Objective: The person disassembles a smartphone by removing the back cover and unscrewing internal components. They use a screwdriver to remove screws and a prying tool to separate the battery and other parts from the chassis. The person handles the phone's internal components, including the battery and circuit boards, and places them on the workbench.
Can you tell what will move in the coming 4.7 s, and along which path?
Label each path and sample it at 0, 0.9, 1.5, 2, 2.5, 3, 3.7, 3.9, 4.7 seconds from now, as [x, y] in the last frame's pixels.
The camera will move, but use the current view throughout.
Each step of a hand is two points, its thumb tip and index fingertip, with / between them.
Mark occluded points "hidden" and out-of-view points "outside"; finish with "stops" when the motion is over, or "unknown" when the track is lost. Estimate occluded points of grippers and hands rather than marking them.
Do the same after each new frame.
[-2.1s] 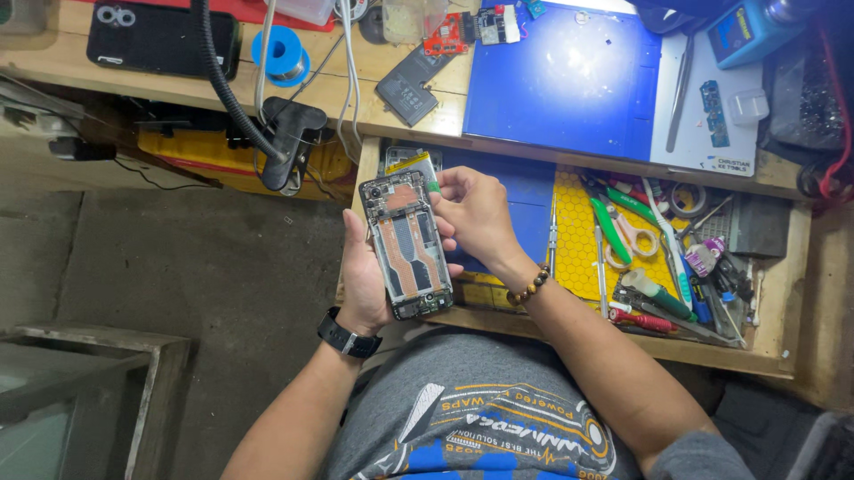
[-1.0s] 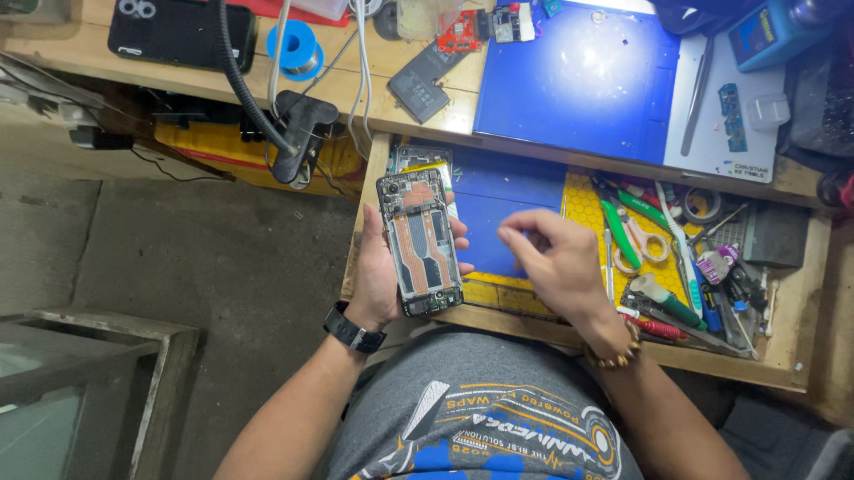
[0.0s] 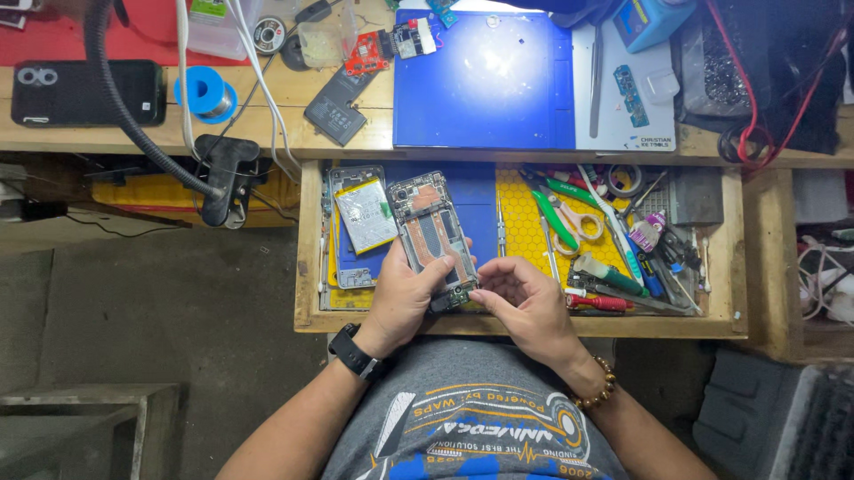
opened smartphone chassis with black screen: [434, 240] [431, 243] [441, 246] [435, 243] [429, 241] [427, 241] [446, 241] [455, 242] [452, 267]
left hand: [448, 257]/[447, 229] [447, 259]/[444, 233] [455, 266]/[453, 237] [451, 262]/[448, 235] [447, 257]/[444, 231] [445, 256]/[443, 230] [417, 251]/[426, 221] [427, 265]/[381, 195] [435, 265]/[467, 251]
right hand: [477, 296]/[479, 275] [473, 303]/[473, 289] [473, 308]/[482, 298] [478, 297]/[484, 289] [488, 278]/[481, 272] [490, 277]/[479, 270] [502, 267]/[494, 244] [517, 265]/[506, 242] [516, 252]/[509, 225]

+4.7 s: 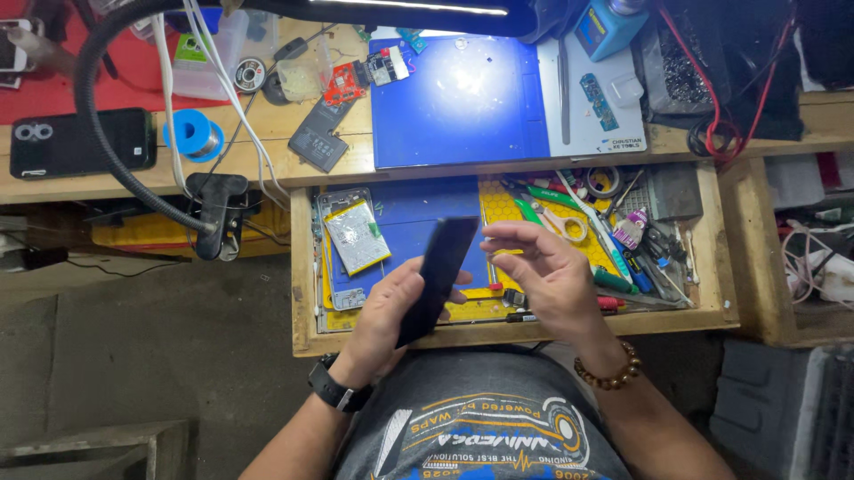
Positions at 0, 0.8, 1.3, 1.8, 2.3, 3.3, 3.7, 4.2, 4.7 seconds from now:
left hand: [421, 277]/[452, 260] [400, 258]/[447, 257] [405, 258]/[446, 256] [408, 263]/[448, 259] [416, 267]/[454, 262] [416, 270]/[457, 267] [421, 272]/[459, 265] stops
right hand: [499, 258]/[491, 232] [455, 252]/[466, 216] [453, 248]/[465, 214] [453, 250]/[476, 196] [450, 256]/[478, 197] [446, 255]/[468, 224] [450, 253]/[473, 225] [444, 257]/[469, 220] [430, 257]/[455, 207]

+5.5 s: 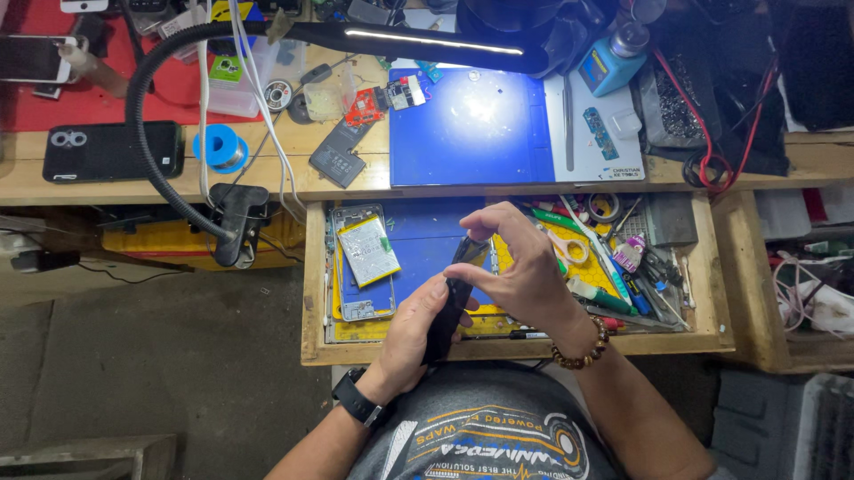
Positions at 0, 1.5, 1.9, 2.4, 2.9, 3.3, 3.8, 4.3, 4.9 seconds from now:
left hand: [441, 286]/[469, 279] [427, 266]/[461, 281] [439, 270]/[462, 279] [446, 275]/[469, 278] [447, 274]/[470, 278] [446, 272]/[469, 278] stops
right hand: [450, 270]/[466, 224] [459, 304]/[430, 271] [475, 271]/[455, 252] [486, 242]/[485, 212] [483, 246]/[488, 218] [481, 244]/[491, 211] [478, 243]/[473, 225] [478, 248]/[460, 231] [473, 273]/[445, 257]

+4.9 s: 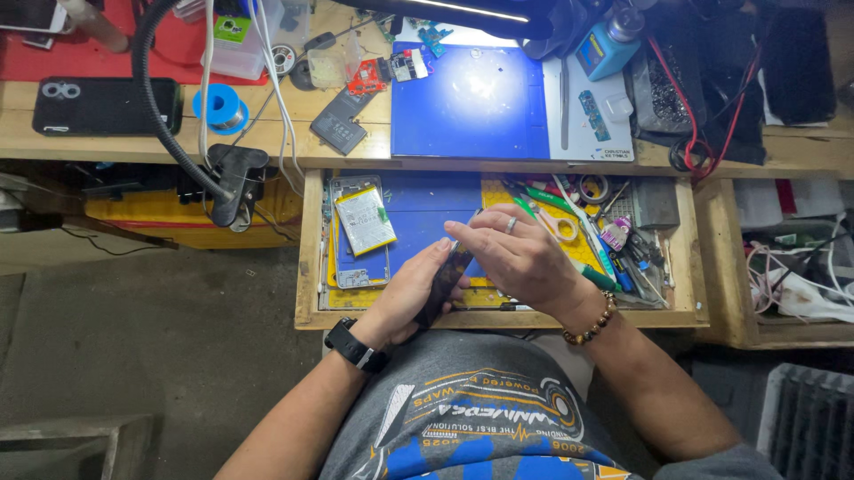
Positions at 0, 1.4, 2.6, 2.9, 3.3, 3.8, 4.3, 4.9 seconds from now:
opened smartphone chassis with black screen: [446, 276] [463, 259] [454, 253] [456, 253] [452, 255] [458, 251] [462, 259] [462, 264]
left hand: [442, 242]/[464, 252] [444, 244]/[466, 261] [444, 249]/[458, 255] [442, 249]/[457, 255] [438, 251]/[454, 256] [463, 269]/[458, 247] [479, 290]/[460, 241] [475, 297]/[471, 239]
right hand: [475, 243]/[450, 224] [445, 316]/[423, 285] [437, 338]/[418, 320] [437, 345]/[418, 326] [439, 347]/[419, 331] [482, 289]/[486, 262] [513, 263]/[510, 239] [509, 271]/[507, 241]

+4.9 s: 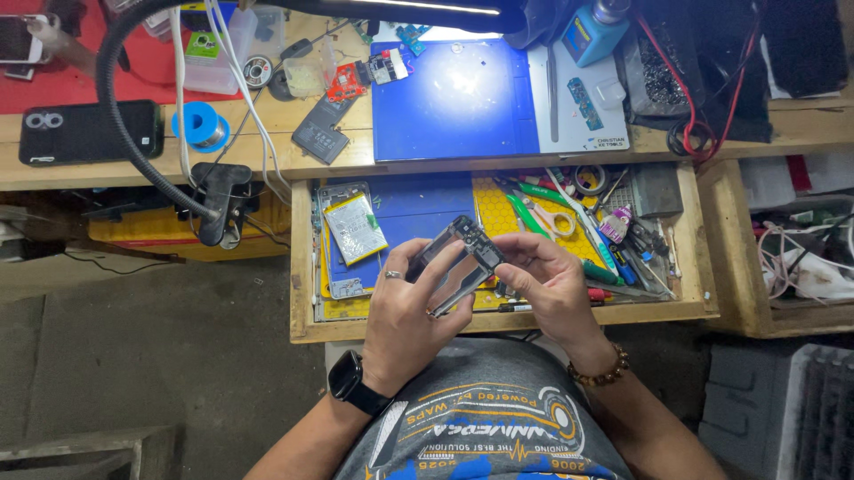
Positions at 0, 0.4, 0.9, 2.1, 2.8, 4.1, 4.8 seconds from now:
opened smartphone chassis with black screen: [451, 265] [454, 261] [436, 272] [460, 251] [461, 251] [435, 265] [437, 268]
left hand: [466, 298]/[456, 241] [447, 290]/[453, 236] [420, 258]/[450, 234] [448, 282]/[460, 248] [451, 284]/[459, 247] [433, 292]/[430, 240] [440, 285]/[431, 241]
right hand: [501, 269]/[498, 238] [481, 265]/[483, 215] [468, 250]/[476, 209] [476, 252]/[474, 218] [479, 251]/[474, 218] [441, 296]/[449, 227] [444, 295]/[453, 227]

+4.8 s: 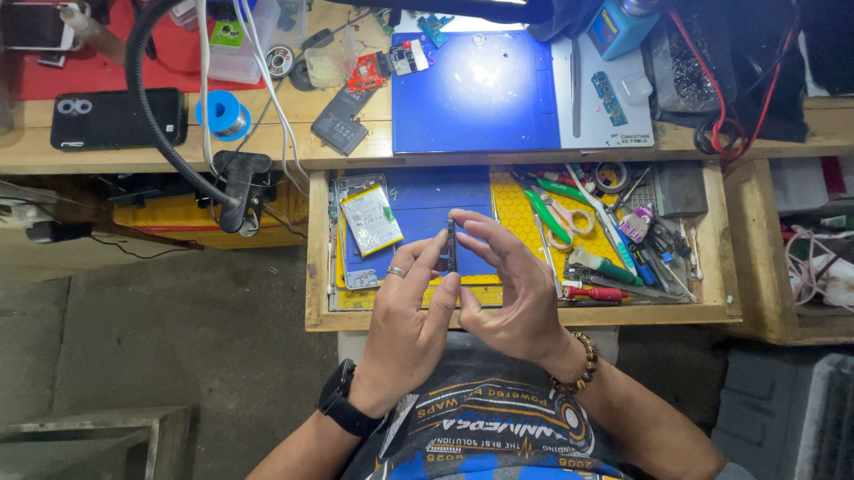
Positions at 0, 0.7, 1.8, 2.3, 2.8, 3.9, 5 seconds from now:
opened smartphone chassis with black screen: [451, 260] [456, 236] [446, 213] [447, 190] [456, 186] [472, 162] [481, 168]
left hand: [454, 277]/[446, 233] [455, 230]/[448, 197] [446, 181]/[444, 172] [447, 160]/[458, 167] [450, 161]/[465, 172] [463, 192]/[466, 176] [466, 195]/[470, 181]
right hand: [457, 288]/[470, 220] [467, 252]/[459, 199] [453, 154]/[446, 138] [467, 146]/[467, 112] [481, 143]/[488, 127] [482, 171]/[498, 126] [473, 184]/[501, 133]

